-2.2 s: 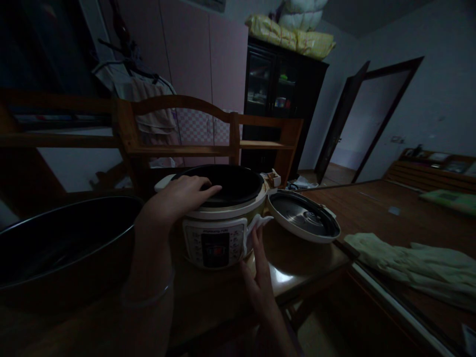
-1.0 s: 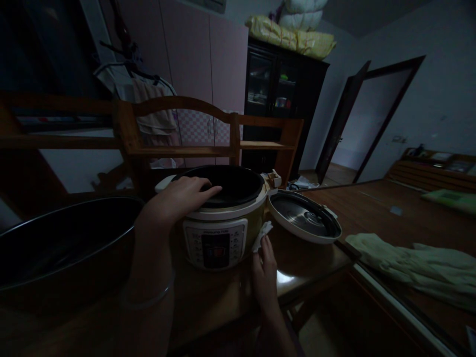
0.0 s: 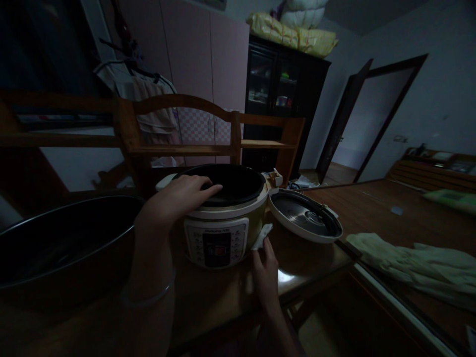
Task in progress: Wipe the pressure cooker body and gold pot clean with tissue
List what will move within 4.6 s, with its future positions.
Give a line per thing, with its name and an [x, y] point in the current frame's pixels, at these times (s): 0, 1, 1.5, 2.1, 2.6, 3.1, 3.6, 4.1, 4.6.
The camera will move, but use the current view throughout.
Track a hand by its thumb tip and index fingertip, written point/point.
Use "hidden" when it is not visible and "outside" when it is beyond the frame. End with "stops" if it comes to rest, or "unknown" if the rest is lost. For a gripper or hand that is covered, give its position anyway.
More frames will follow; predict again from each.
right hand: [256, 248]/[261, 231] [258, 246]/[262, 232] [258, 247]/[261, 233] [251, 251]/[260, 230] [251, 253]/[261, 230] [249, 255]/[261, 231] [248, 255]/[262, 230] [247, 257]/[257, 232] [253, 252]/[255, 237]

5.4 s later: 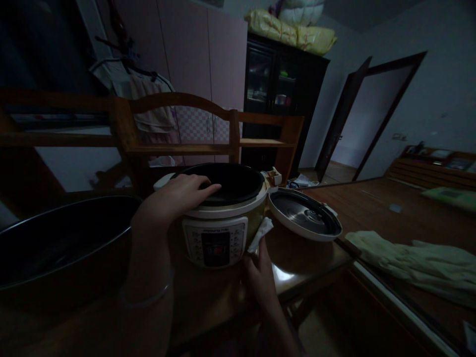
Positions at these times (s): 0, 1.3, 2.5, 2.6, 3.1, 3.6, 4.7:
white tissue: [261, 232] [256, 230] [263, 241] [262, 240] [262, 239] [258, 229] [254, 252]
right hand: [247, 256]/[260, 230] [246, 260]/[254, 229] [250, 257]/[247, 259] [250, 257]/[246, 253] [248, 258]/[245, 249] [240, 263]/[252, 230] [232, 277]/[252, 245]

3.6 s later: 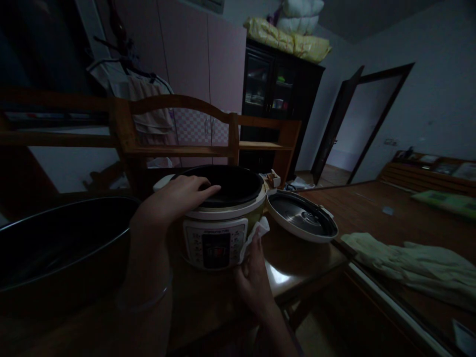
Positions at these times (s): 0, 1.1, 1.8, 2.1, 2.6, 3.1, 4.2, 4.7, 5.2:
white tissue: [257, 231] [253, 253] [264, 219] [254, 227] [261, 246] stops
left hand: [217, 187]/[216, 189] [216, 186]/[214, 187] [190, 192]/[222, 182] [198, 192]/[224, 185] [234, 191]/[235, 191] [261, 218]/[251, 201] [256, 215]/[248, 208] [259, 214]/[250, 204] [260, 213]/[250, 204]
right hand: [240, 265]/[252, 232] [231, 279]/[252, 247] [243, 234]/[264, 208] [220, 265]/[253, 222] [240, 264]/[251, 237] [245, 260]/[248, 245] [245, 260]/[257, 242] stops

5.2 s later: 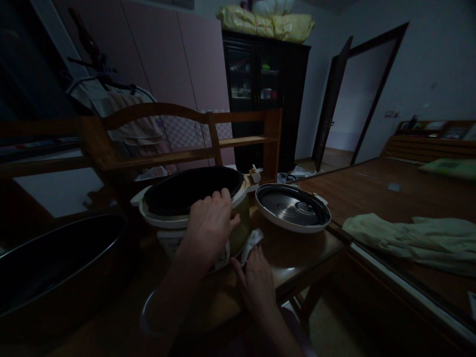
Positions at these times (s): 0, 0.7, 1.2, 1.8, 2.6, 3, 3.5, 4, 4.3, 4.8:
white tissue: [252, 244] [252, 244] [252, 244] [251, 243] [250, 214] [247, 217] [254, 230] [247, 232] stops
left hand: [237, 213]/[226, 205] [236, 212]/[227, 205] [211, 168]/[215, 167] [184, 171]/[186, 181] [193, 194]/[196, 199] [190, 193]/[194, 197] stops
right hand: [233, 260]/[247, 240] [232, 260]/[248, 240] [233, 260]/[249, 239] [234, 260]/[247, 240] [224, 229]/[236, 218] [218, 235]/[234, 218] [225, 249]/[226, 239] [226, 253]/[220, 242] [224, 253]/[221, 243] [225, 248]/[222, 237]

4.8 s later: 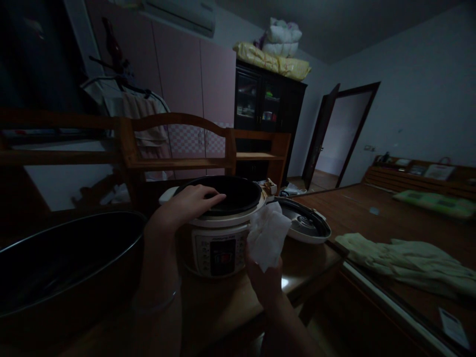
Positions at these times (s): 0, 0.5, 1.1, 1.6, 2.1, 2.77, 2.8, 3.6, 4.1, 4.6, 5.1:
white tissue: [268, 235] [265, 234] [294, 225] [278, 219] [269, 215] [267, 226] [268, 225] [269, 224] stops
left hand: [227, 195]/[222, 201] [227, 195]/[221, 201] [227, 194]/[221, 200] [220, 197]/[219, 204] [224, 194]/[221, 200] [215, 205]/[226, 205] [214, 208]/[228, 206] [256, 212]/[248, 210] [253, 219]/[246, 210] stops
right hand: [249, 251]/[244, 241] [247, 251]/[244, 247] [284, 232]/[277, 230] [276, 225]/[265, 230] [261, 222]/[257, 215] [259, 243]/[261, 228] [260, 241]/[263, 226] [267, 230]/[260, 222] [266, 228]/[259, 226] [263, 228]/[256, 223] [261, 232]/[266, 216]

